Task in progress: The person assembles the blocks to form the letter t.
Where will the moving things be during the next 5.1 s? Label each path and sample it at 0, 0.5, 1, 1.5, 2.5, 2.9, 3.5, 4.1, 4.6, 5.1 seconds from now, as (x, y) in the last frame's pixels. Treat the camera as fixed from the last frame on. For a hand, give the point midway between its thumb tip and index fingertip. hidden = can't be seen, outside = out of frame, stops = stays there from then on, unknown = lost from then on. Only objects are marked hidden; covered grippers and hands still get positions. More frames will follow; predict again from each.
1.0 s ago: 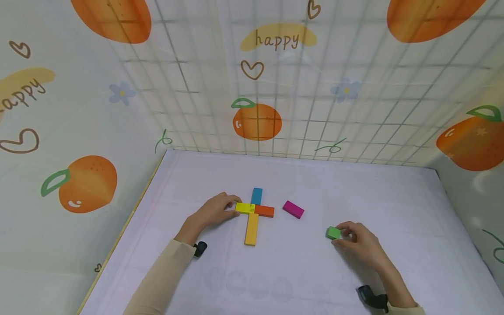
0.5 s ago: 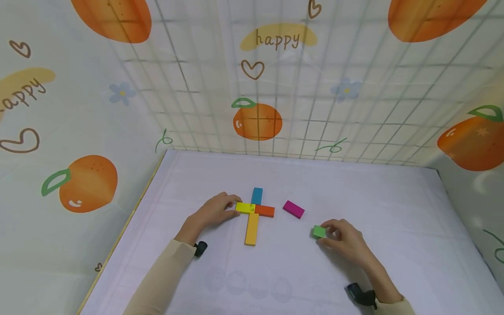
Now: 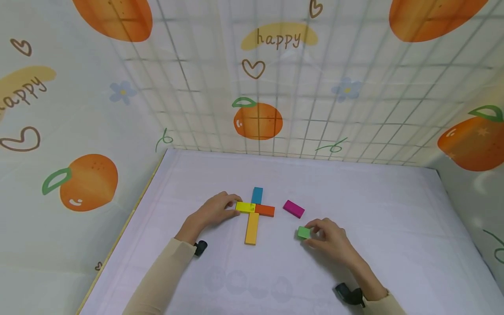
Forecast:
small green square block: (304, 233) (290, 237) (276, 242) (264, 248) (257, 253) (255, 254) stops
right hand: (303, 235) (289, 239) (275, 245) (263, 250) (256, 257) (254, 259) (253, 257) (253, 257) (264, 242) (281, 230)

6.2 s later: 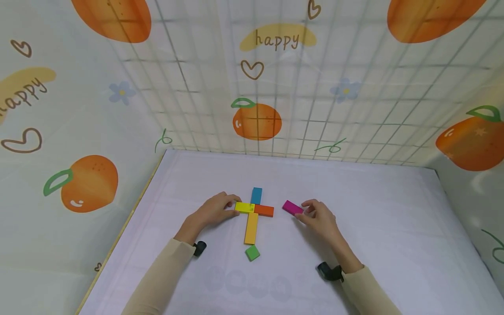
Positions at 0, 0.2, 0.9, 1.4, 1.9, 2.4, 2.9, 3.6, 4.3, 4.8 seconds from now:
magenta rectangular block: (293, 208) (293, 208) (294, 208) (295, 208) (294, 213) (291, 223) (285, 236) (277, 253) (272, 261) (271, 262)
right hand: (298, 211) (297, 212) (297, 212) (298, 212) (299, 216) (294, 227) (289, 239) (281, 255) (276, 262) (276, 264)

